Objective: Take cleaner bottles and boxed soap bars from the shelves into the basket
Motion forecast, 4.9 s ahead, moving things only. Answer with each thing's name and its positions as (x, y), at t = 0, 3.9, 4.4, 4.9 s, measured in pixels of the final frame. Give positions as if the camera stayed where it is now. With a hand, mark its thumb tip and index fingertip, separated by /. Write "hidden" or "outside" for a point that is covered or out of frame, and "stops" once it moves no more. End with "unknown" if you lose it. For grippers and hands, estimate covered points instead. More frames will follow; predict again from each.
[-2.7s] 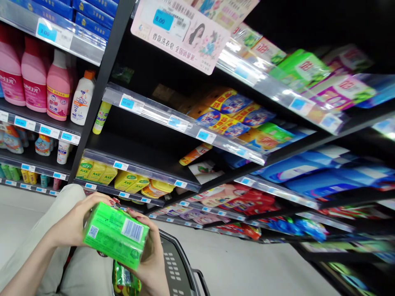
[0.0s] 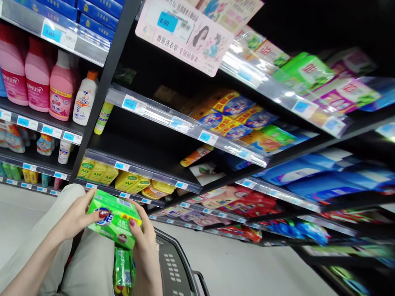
yellow and blue OMO soap pack: (231, 105) (231, 105) (227, 100) (174, 158)

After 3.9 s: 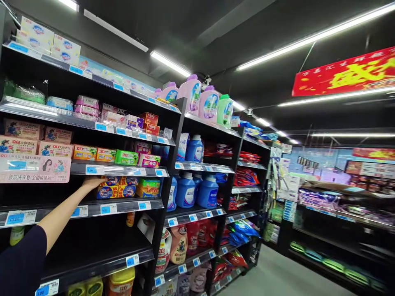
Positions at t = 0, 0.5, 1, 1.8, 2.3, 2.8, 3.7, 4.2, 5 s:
yellow and blue OMO soap pack: (110, 181) (106, 182) (57, 273) outside outside outside outside outside outside

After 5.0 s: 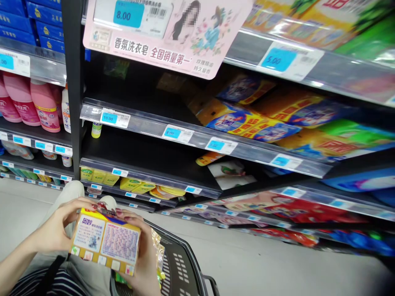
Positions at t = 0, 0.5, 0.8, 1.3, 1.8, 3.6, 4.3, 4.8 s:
yellow and blue OMO soap pack: (106, 239) (106, 240) (107, 241) (102, 238) (81, 244) (94, 230) (147, 293) outside
left hand: (87, 253)/(94, 212) (88, 256)/(96, 210) (89, 256)/(96, 213) (80, 252)/(88, 206) (64, 257)/(74, 214) (85, 221)/(92, 209) (109, 245)/(118, 237) (97, 211)/(103, 208)
right hand: (109, 266)/(125, 223) (110, 266)/(126, 223) (115, 273)/(128, 225) (104, 271)/(122, 222) (76, 275)/(101, 223) (109, 231)/(108, 215) outside outside

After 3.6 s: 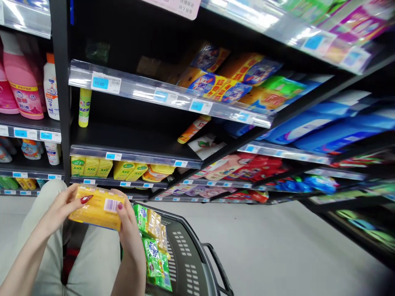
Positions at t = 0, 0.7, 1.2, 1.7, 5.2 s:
yellow and blue OMO soap pack: (99, 207) (162, 272) (204, 275) (176, 262) hidden
yellow and blue OMO soap pack: (252, 70) (252, 70) hidden hidden (175, 79)
left hand: (88, 197)/(91, 188) (115, 230)/(122, 221) (95, 202)/(100, 199) (94, 201)/(99, 198) unknown
right hand: (116, 201)/(111, 191) (165, 286)/(170, 277) (213, 287)/(202, 280) (185, 263)/(186, 268) (163, 77)/(231, 25)

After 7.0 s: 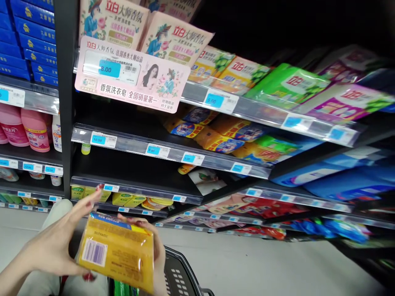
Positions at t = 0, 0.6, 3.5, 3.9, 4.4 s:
yellow and blue OMO soap pack: (117, 250) (117, 274) hidden hidden hidden
yellow and blue OMO soap pack: (241, 130) (241, 130) (132, 243) (113, 257) (115, 256)
left hand: (88, 255)/(99, 216) (97, 275)/(110, 248) unknown
right hand: (129, 270)/(135, 221) outside/(122, 247) (107, 274)/(158, 239) (131, 259)/(121, 238) (124, 289)/(133, 243)

